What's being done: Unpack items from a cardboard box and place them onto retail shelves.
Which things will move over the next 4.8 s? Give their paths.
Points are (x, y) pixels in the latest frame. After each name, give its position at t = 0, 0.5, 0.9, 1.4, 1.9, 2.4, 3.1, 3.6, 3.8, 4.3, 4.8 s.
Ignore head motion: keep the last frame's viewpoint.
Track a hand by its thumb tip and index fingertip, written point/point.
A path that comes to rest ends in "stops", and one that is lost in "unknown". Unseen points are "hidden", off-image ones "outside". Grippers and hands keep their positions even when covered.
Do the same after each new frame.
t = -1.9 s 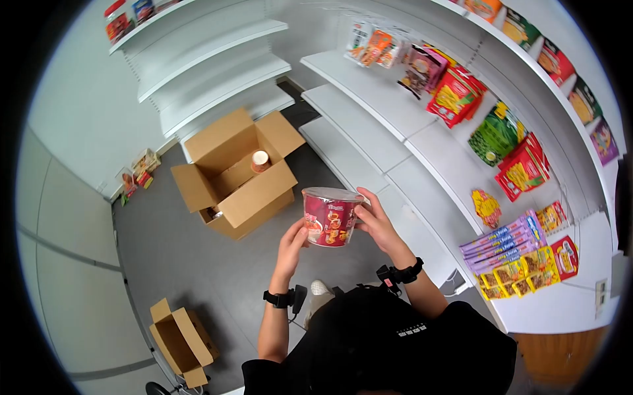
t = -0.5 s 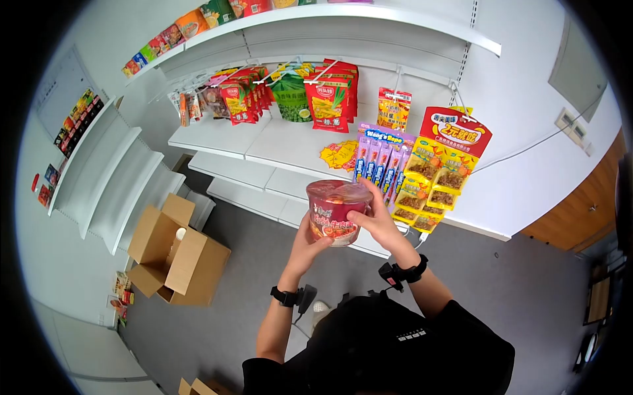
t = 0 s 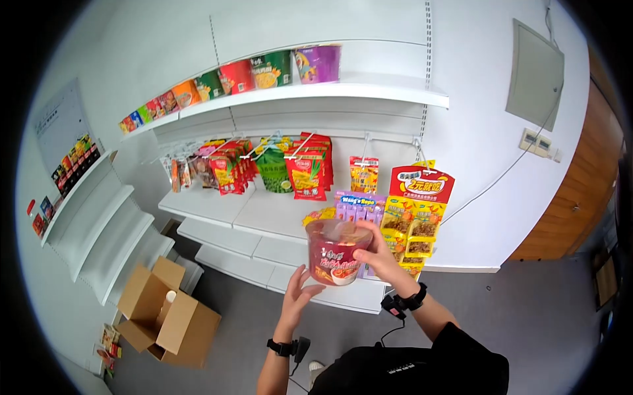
dark red instant noodle bowl: (337, 253) (378, 92) (377, 59) (368, 64) stops
left hand: (308, 293)/(303, 266) (305, 300)/(299, 272) (293, 304)/(285, 280) (290, 302)/(281, 281) (292, 303)/(281, 282) (294, 309)/(283, 289) (293, 314)/(283, 296) (278, 324)/(270, 309) (265, 329)/(258, 316) (230, 333)/(226, 323) (200, 344)/(198, 339)
right hand: (355, 253)/(358, 222) (401, 85)/(409, 66) (378, 43)/(404, 40) (364, 50)/(393, 43) (362, 52)/(389, 45) (362, 52)/(394, 43) (397, 52)/(410, 48) (389, 116)/(383, 110) (369, 154)/(362, 151) (309, 214)/(306, 218) (259, 259)/(256, 263)

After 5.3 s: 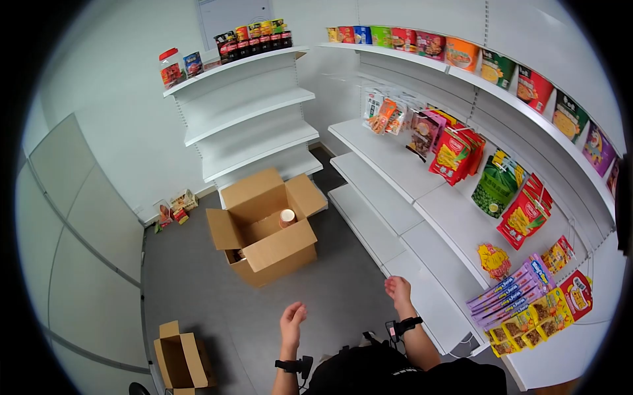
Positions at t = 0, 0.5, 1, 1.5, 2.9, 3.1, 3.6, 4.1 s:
left hand: (301, 309)/(301, 303) (277, 278)/(277, 276) (276, 229)/(277, 230) (260, 219)/(262, 221) (276, 208)/(275, 213) (280, 216)/(279, 221) (282, 226)/(280, 228) (280, 217)/(277, 222)
right hand: (393, 277)/(390, 278) (355, 251)/(352, 254) (344, 223)/(342, 226) (337, 210)/(335, 213) (302, 225)/(302, 230) stops

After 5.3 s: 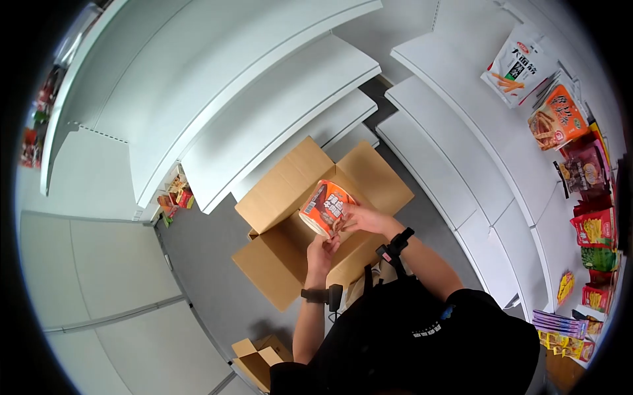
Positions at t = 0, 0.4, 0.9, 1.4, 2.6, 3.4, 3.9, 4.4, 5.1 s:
orange instant noodle bowl: (327, 208) (328, 215) (356, 223) (414, 236) (425, 329) (385, 393) (432, 375) (516, 362) (545, 374)
left hand: (324, 235)/(328, 238) (326, 248)/(326, 245) (339, 253)/(331, 232) (402, 269)/(396, 242) (419, 362)/(410, 331) outside outside/(420, 382) (505, 386)/(508, 368) outside/(541, 382)
right hand: (344, 205)/(339, 201) (348, 206)/(340, 202) (372, 219)/(364, 203) (453, 227)/(438, 201) (460, 329)/(449, 292) outside/(392, 389) outside/(455, 370) (527, 383)/(539, 361) (548, 392)/(561, 372)

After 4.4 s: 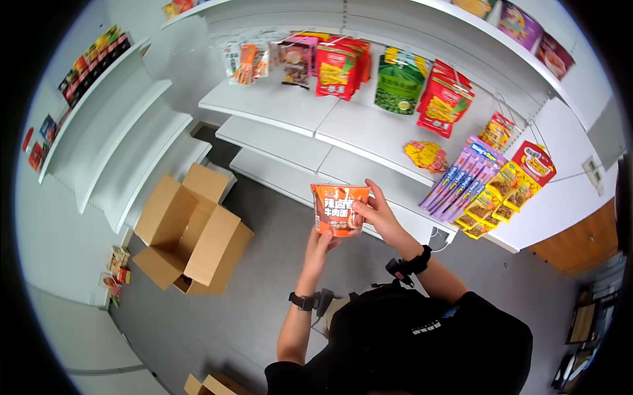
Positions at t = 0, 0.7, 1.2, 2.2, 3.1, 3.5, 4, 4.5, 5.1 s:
orange instant noodle bowl: (339, 209) (443, 206) (511, 174) (573, 85) (570, 82) (571, 81) (571, 81) (571, 81) hidden
left hand: (326, 230)/(327, 218) (461, 230)/(445, 214) (492, 223)/(484, 208) (475, 222)/(467, 211) (464, 227)/(455, 217) (458, 231)/(449, 223) (402, 268)/(394, 262) (354, 299)/(352, 292) (271, 343)/(274, 334)
right hand: (355, 204)/(365, 182) (479, 208)/(478, 184) (551, 190)/(551, 162) (595, 101)/(600, 103) (591, 97)/(591, 97) (601, 128)/(605, 125) (546, 169)/(545, 159) (463, 185)/(454, 182) (371, 210)/(362, 209)

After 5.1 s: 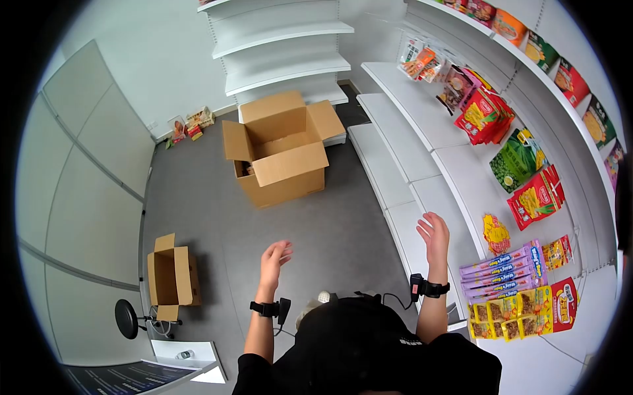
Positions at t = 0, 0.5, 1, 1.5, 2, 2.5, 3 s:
left hand: (281, 244)/(288, 242) (246, 249)/(253, 248) (245, 194)/(250, 199) (249, 164)/(253, 170) (234, 145)/(238, 151) (224, 150)/(220, 157) (240, 146)/(239, 151)
right hand: (437, 216)/(430, 213) (383, 175)/(378, 176) (363, 131)/(359, 136) (347, 115)/(343, 122) (332, 107)/(330, 113) (303, 106)/(304, 114) (321, 118)/(321, 124)

